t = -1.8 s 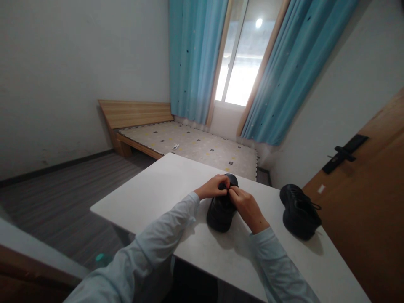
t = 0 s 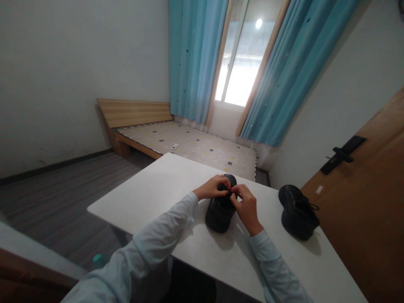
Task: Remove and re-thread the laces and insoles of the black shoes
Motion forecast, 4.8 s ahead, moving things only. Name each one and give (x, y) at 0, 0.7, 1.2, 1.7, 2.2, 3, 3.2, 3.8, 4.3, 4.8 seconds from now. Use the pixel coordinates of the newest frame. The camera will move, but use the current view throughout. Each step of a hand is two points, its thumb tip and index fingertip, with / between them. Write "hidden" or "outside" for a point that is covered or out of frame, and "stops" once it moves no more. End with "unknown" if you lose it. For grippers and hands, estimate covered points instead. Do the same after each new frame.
black shoelace: (230, 192) (237, 193) (241, 194) (239, 196) (235, 197) (234, 194) (234, 193) (234, 191) stops
left hand: (229, 194)/(229, 191) (232, 196)/(229, 190) (225, 186)/(224, 185) (230, 180)/(230, 189) (230, 182)/(228, 184) (229, 187)/(229, 187) stops
right hand: (233, 194)/(231, 193) (250, 187)/(248, 190) (245, 195)/(245, 187) (239, 190)/(240, 185) (236, 191)/(234, 191) (232, 186)/(234, 189) (232, 184)/(234, 188) (233, 189)/(236, 181) (237, 186)/(237, 187) (240, 185)/(242, 187)

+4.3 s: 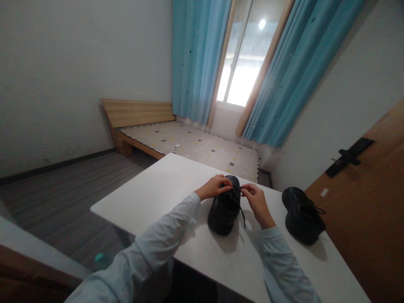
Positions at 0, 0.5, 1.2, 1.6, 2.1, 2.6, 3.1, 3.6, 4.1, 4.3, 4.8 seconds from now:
black shoelace: (239, 192) (239, 190) (239, 192) (242, 190) (245, 190) (236, 191) (233, 190) (231, 189) (231, 189) (231, 189) (228, 185)
right hand: (241, 188)/(241, 189) (244, 186)/(246, 189) (239, 193)/(241, 195) (243, 191)/(245, 193) (254, 192)/(256, 182) (235, 198)/(233, 184) (234, 197)/(233, 184) (234, 195)/(233, 184) (234, 198)/(232, 184) stops

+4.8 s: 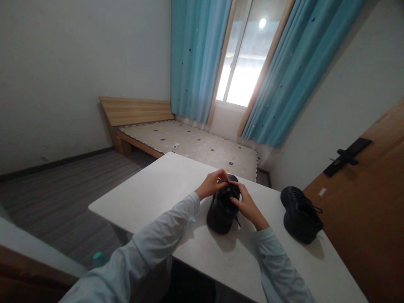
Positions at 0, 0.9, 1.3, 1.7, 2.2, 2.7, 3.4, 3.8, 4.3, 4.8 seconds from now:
black shoelace: (227, 184) (224, 179) (222, 178) (222, 181) (232, 186) (234, 189) (235, 190) (236, 190) (238, 190) (240, 190)
left hand: (227, 184)/(228, 181) (221, 174)/(223, 171) (221, 171)/(219, 171) (223, 171)/(223, 181) (227, 186)/(229, 182) (228, 188)/(232, 185) (228, 188)/(232, 186) (228, 188)/(232, 186) (227, 184)/(231, 186) (225, 181)/(230, 183)
right hand: (233, 198)/(231, 184) (233, 199)/(230, 184) (233, 198)/(230, 184) (232, 197)/(232, 184) (241, 187)/(237, 186) (238, 188)/(239, 190) (237, 188)/(239, 187) (241, 188)/(243, 186) (242, 186)/(243, 191) (241, 190)/(242, 192)

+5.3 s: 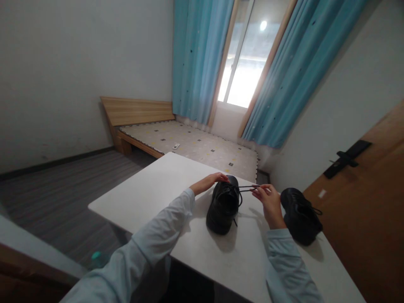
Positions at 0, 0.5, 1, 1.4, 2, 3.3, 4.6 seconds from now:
black shoelace: (245, 189) (244, 188) (244, 188) (232, 189) (228, 186) (226, 183) (223, 178)
left hand: (222, 173)/(229, 181) (224, 176)/(230, 182) (224, 176)/(230, 182) (227, 186)/(228, 181) (228, 186)/(225, 185) (228, 179)/(223, 174) (220, 175)/(217, 173)
right hand: (257, 186)/(261, 188) (257, 185)/(261, 186) (251, 190)/(252, 184) (232, 197)/(233, 185) (231, 197)/(234, 184) (232, 197)/(234, 184) (232, 198)/(237, 183)

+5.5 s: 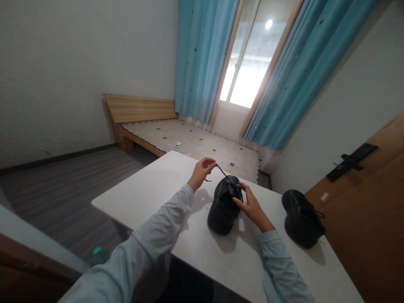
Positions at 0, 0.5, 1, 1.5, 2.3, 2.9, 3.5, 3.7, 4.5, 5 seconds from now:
black shoelace: (223, 173) (227, 181) (234, 187) (238, 189) (241, 188) stops
left hand: (217, 164)/(214, 163) (225, 172)/(227, 177) (227, 179)/(225, 185) (229, 186)/(232, 182) (225, 174)/(231, 182) (229, 194)/(233, 182) (229, 194)/(233, 182) (228, 194)/(232, 181) (222, 185)/(219, 186) (220, 185)/(218, 185)
right hand: (234, 198)/(238, 183) (234, 197)/(239, 182) (241, 190)/(241, 189) (240, 188)/(241, 189) (241, 188)/(245, 184) (244, 188)/(242, 185) (244, 189)/(245, 191) (247, 188)/(250, 191) (247, 189)/(250, 192) (246, 191)/(248, 193)

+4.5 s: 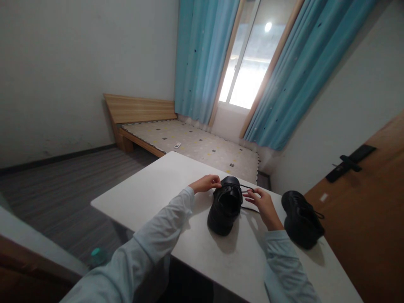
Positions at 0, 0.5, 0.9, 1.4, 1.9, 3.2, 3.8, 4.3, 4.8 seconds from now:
black shoelace: (243, 187) (243, 187) (243, 187) (243, 187) (245, 186) (245, 192) (246, 192) (239, 189) (235, 188)
left hand: (222, 186)/(219, 187) (220, 186)/(218, 186) (220, 184)/(218, 185) (223, 183)/(220, 184) (228, 184)/(224, 190) (227, 185)/(231, 183) (227, 185)/(231, 182) (225, 184)/(224, 183) (226, 183)/(224, 182)
right hand: (247, 190)/(249, 193) (245, 192)/(248, 194) (244, 192)/(246, 195) (244, 192)/(246, 195) (256, 187)/(256, 188) (248, 192)/(249, 196) (255, 196)/(257, 193) (243, 193)/(242, 184) (234, 197)/(238, 184)

